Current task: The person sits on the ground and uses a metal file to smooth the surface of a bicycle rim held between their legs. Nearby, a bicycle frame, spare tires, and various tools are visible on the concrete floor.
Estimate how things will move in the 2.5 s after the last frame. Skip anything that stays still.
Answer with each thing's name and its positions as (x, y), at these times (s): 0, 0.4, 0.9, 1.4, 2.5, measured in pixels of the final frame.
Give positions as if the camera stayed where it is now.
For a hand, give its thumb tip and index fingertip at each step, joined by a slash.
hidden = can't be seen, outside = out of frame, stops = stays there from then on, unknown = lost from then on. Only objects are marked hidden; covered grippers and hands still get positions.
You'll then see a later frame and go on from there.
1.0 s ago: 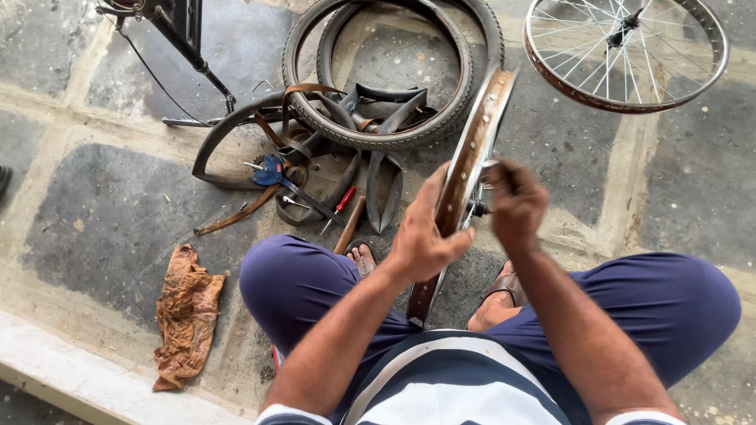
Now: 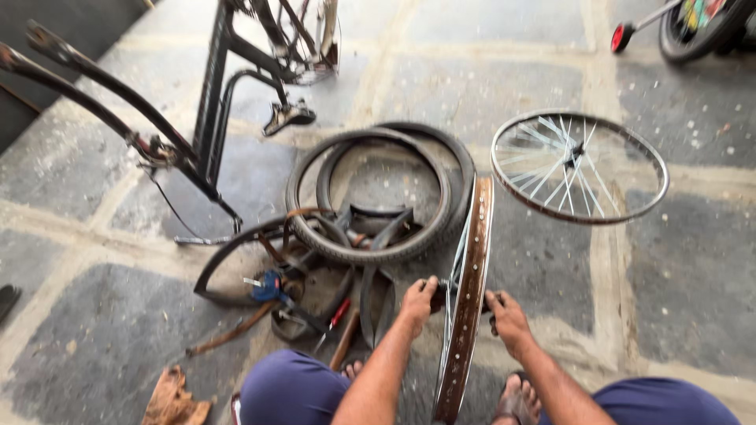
rusty spoked bicycle wheel rim: (465, 297) (491, 279) (478, 291) (492, 294) (488, 294)
left hand: (435, 276)/(441, 286) (442, 263)/(449, 264) (445, 268)/(446, 282) (450, 275)/(448, 290) (447, 274)/(449, 289)
right hand: (487, 292)/(483, 302) (508, 279)/(501, 283) (509, 283)/(504, 292) stops

